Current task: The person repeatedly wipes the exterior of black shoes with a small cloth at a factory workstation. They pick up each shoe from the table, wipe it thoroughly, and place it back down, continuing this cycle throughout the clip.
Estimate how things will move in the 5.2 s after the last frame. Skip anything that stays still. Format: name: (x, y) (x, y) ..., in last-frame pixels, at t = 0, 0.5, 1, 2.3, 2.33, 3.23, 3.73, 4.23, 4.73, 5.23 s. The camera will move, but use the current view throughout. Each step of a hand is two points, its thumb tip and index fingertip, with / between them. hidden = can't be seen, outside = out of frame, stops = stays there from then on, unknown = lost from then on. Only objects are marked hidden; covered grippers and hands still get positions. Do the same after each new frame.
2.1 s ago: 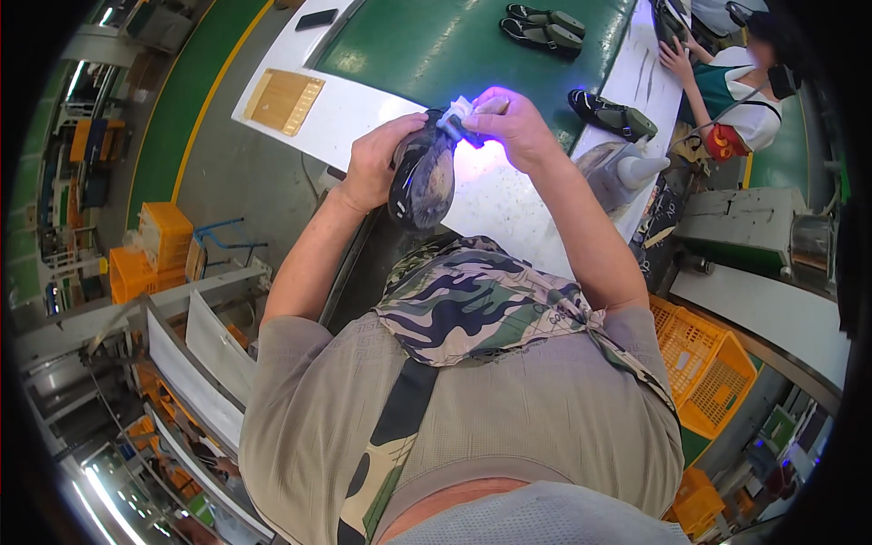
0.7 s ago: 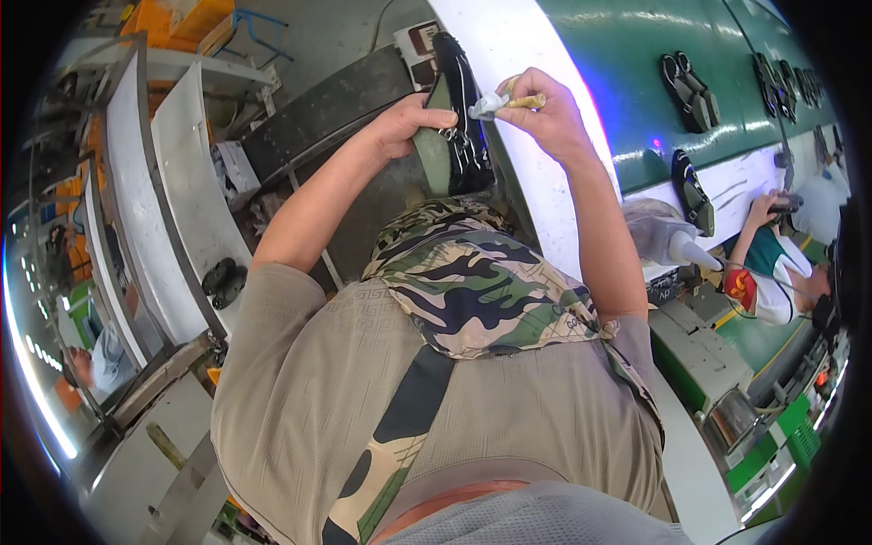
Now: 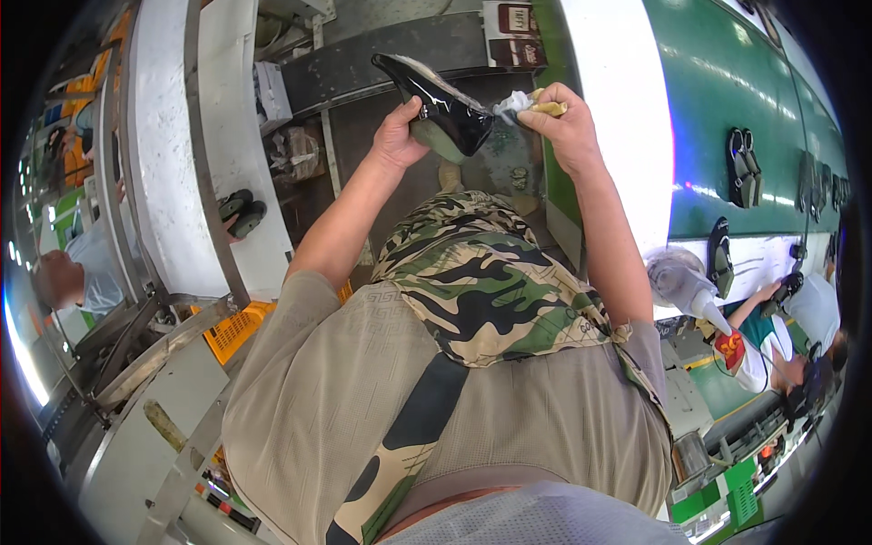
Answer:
wooden-handled brush with small cloth: (522, 106) (449, 99) (516, 132) (691, 273) (691, 273) (693, 275) (734, 252) (724, 200) (740, 199) (663, 101)
glossy black shoe on green last: (439, 109) (364, 122) (208, 128) stops
glossy black shoe on green last: (737, 168) (737, 168) (737, 168) (737, 168) (737, 168) (733, 166) (743, 177) (722, 209) (690, 181) (608, 137)
left hand: (414, 97)/(435, 89) (349, 124)/(351, 116) (231, 173)/(234, 170) (726, 168)/(699, 150) (730, 171)/(702, 151) (716, 165)/(718, 167) (708, 188)/(731, 169) (702, 190)/(733, 182) (654, 184)/(679, 159) (578, 158)/(597, 121)
right hand: (522, 116)/(539, 111) (449, 102)/(464, 97) (515, 132)/(525, 128) (694, 275)/(690, 282) (693, 275)/(689, 283) (696, 276)/(693, 285) (734, 250)/(733, 258) (726, 202)/(725, 206) (739, 202)/(744, 201) (661, 110)/(681, 113)

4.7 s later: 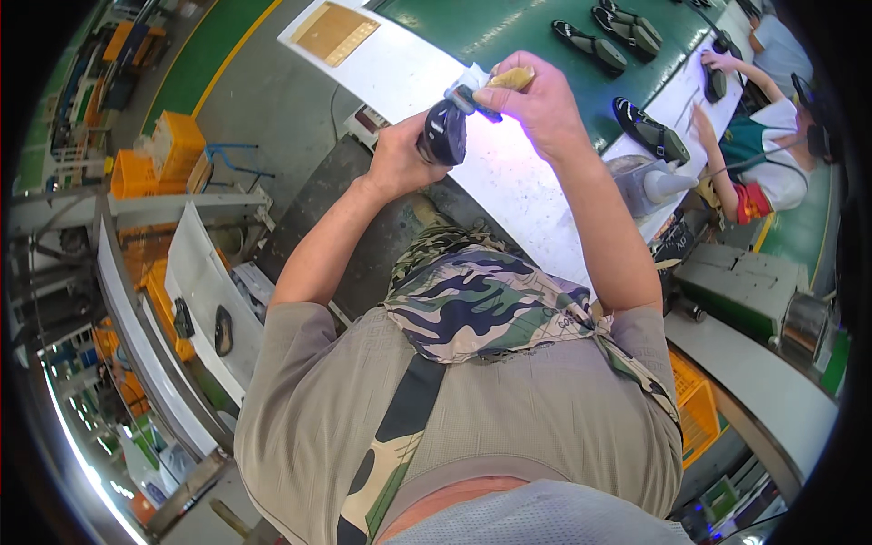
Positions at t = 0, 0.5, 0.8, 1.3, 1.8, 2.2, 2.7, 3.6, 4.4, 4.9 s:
wooden-handled brush with small cloth: (482, 90) (366, 118) (325, 177) (320, 215) (311, 216) (305, 210) (392, 180) (591, 172) (604, 159) (637, 150)
glossy black shoe on green last: (443, 134) (360, 181) (307, 213) (276, 241) (259, 259) (261, 302) (246, 358) hidden hidden hidden
glossy black shoe on green last: (589, 46) (589, 46) (589, 46) (589, 46) (589, 46) (589, 46) (589, 46) (589, 46) (571, 63) (570, 31)
left hand: (452, 161)/(448, 123) (376, 207)/(381, 166) (319, 220)/(333, 189) (281, 236)/(286, 223) (273, 253)/(267, 245) (264, 295)/(263, 296) (253, 352)/(255, 359) (509, 88)/(502, 102) (580, 64)/(567, 69) (555, 45)/(570, 44)
right hand: (479, 95)/(494, 84) (373, 124)/(382, 108) (330, 181)/(334, 167) (326, 220)/(324, 205) (309, 221)/(313, 213) (304, 214)/(310, 206) (390, 180)/(395, 176) (594, 173)/(595, 175) (608, 157)/(611, 166) (639, 148)/(647, 152)

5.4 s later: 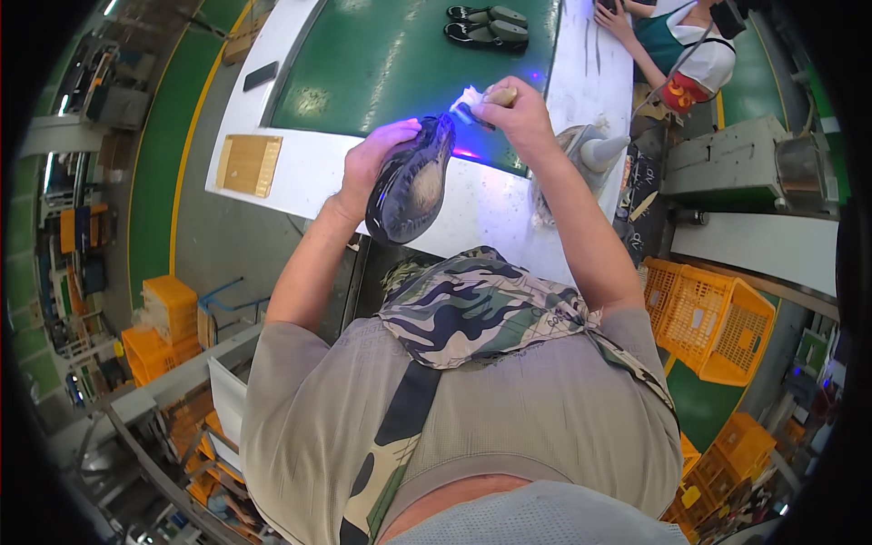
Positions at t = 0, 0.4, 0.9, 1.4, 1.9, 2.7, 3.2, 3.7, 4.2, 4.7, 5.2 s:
wooden-handled brush with small cloth: (478, 104) (426, 154) (389, 183) (328, 230) (318, 322) (309, 337) (310, 331) (374, 260) (496, 180) (543, 169) (538, 161)
glossy black shoe on green last: (410, 181) (394, 237) (388, 258) (333, 329) (286, 367) (270, 417) (305, 446) (297, 461) stops
glossy black shoe on green last: (486, 35) (486, 35) (486, 35) (486, 35) (486, 35) (486, 35) (486, 35) (486, 35) (486, 35) (478, 58) (473, 74)
left hand: (417, 165)/(414, 133) (402, 202)/(391, 170) (407, 271)/(393, 230) (374, 321)/(367, 278) (311, 340)/(317, 320) (299, 383)/(292, 376) (313, 436)/(316, 433) (322, 385)/(322, 383) (385, 161)/(395, 166) (486, 46)/(474, 68) (477, 84)/(480, 82)
right hand: (475, 109)/(489, 101) (430, 151)/(439, 139) (396, 187)/(402, 168) (334, 236)/(337, 220) (324, 322)/(319, 312) (310, 340)/(311, 332) (309, 332)/(310, 327) (374, 257)/(379, 256) (497, 175)/(504, 177) (543, 168)/(553, 173) (540, 159)/(550, 164)

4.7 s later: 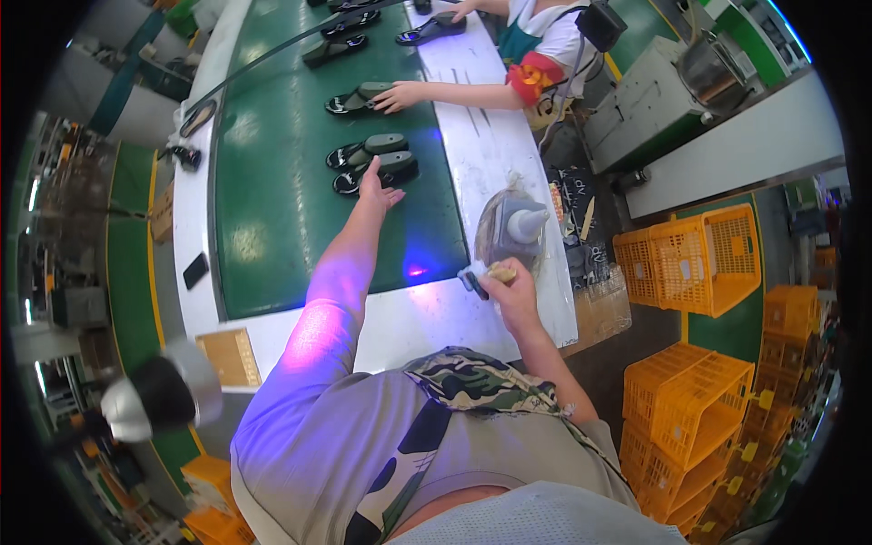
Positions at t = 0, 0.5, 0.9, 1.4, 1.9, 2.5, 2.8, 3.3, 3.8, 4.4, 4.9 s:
wooden-handled brush with small cloth: (484, 278) (476, 275) (474, 253) (378, 318) (366, 397) (323, 456) (348, 484) (362, 487) (367, 482) (358, 481) (370, 420)
glossy black shoe on green last: (376, 174) (380, 193) (341, 283) (379, 418) (384, 437) (370, 475) (364, 503) (363, 518) (371, 524) (413, 541) hidden
left hand: (378, 156)/(378, 179) (388, 198)/(390, 192) (358, 293)/(350, 260) (379, 384)/(355, 372) (397, 418)/(365, 407) (397, 473)/(372, 450) (381, 497)/(365, 474) (370, 511)/(359, 499) (380, 508)/(370, 507) (416, 544)/(416, 541) (365, 487)/(363, 484)
right hand: (483, 278)/(494, 277) (476, 273)/(488, 271) (473, 253)/(482, 246) (380, 318)/(381, 301) (367, 401)/(363, 385) (329, 455)/(324, 449) (352, 481)/(345, 480) (367, 487)/(358, 483) (370, 483)/(365, 478) (359, 482)/(355, 478) (369, 421)/(374, 414)

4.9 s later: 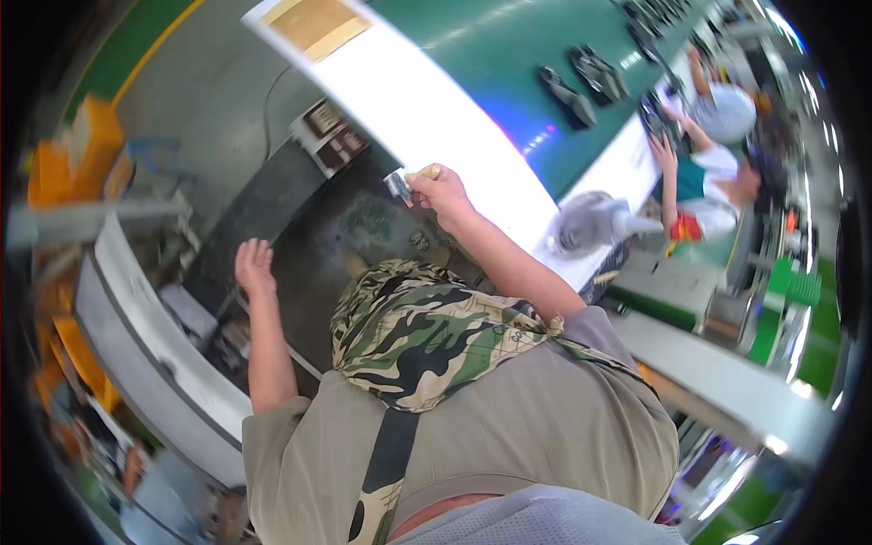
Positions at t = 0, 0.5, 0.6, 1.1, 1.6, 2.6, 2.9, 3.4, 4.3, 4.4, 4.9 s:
wooden-handled brush with small cloth: (406, 183) (568, 227) (575, 242) (572, 245) (568, 237) (625, 171) (619, 145) (592, 151) (610, 140) (600, 140) (532, 171)
glossy black shoe on green last: (565, 97) (565, 97) (565, 97) (557, 105) (546, 109) (593, 176) (585, 174) (562, 161) (545, 175) (542, 177) (497, 185)
left hand: (250, 246)/(245, 244) (510, 111)/(490, 117) (548, 108)/(519, 111) (575, 105)/(559, 109) (533, 118)/(535, 120) (579, 165)/(607, 150) (570, 160)/(599, 142) (539, 142)/(572, 124) (525, 197)/(528, 165) (527, 195)/(526, 166) (491, 182)/(486, 174)
right hand: (406, 181)/(415, 184) (572, 226)/(575, 230) (576, 241)/(578, 246) (569, 252)/(573, 252) (569, 246)/(573, 243) (624, 178)/(629, 182) (617, 151)/(627, 156) (594, 157)/(601, 156) (606, 145)/(616, 148) (596, 146)/(607, 148) (530, 179)/(544, 174)

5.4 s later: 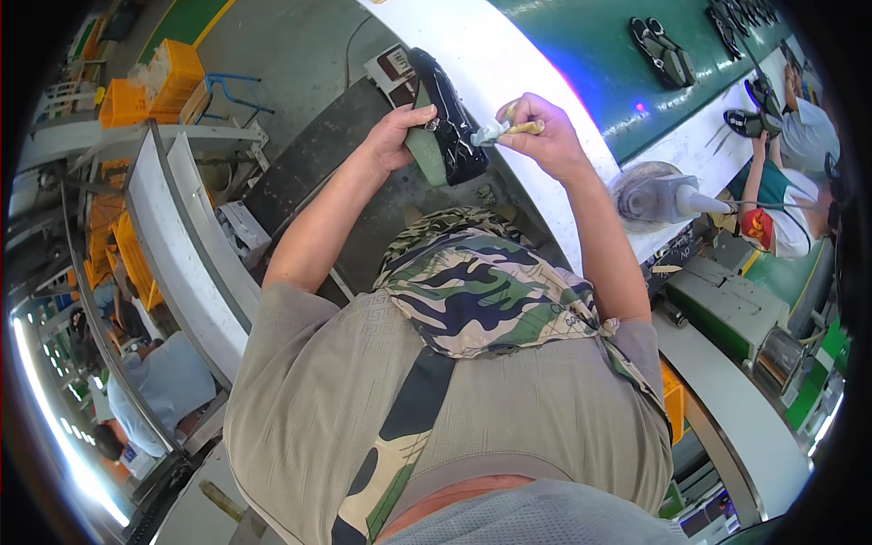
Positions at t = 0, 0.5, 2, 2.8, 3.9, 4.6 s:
wooden-handled brush with small cloth: (500, 132) (389, 142) (463, 143) (647, 203) (672, 172) (691, 153)
glossy black shoe on green last: (444, 119) (341, 165) hidden hidden hidden hidden
glossy black shoe on green last: (657, 56) (657, 56) (657, 56) (657, 56) (625, 65) (610, 53)
left hand: (434, 108)/(451, 109) (319, 164)/(339, 148) (285, 265)/(288, 264) (577, 64)/(556, 70) (624, 76)/(626, 79) (614, 78)/(635, 47)
right hand: (501, 142)/(522, 132) (391, 149)/(405, 138) (463, 142)/(472, 142) (650, 203)/(653, 211) (674, 172)/(678, 181) (694, 149)/(699, 156)

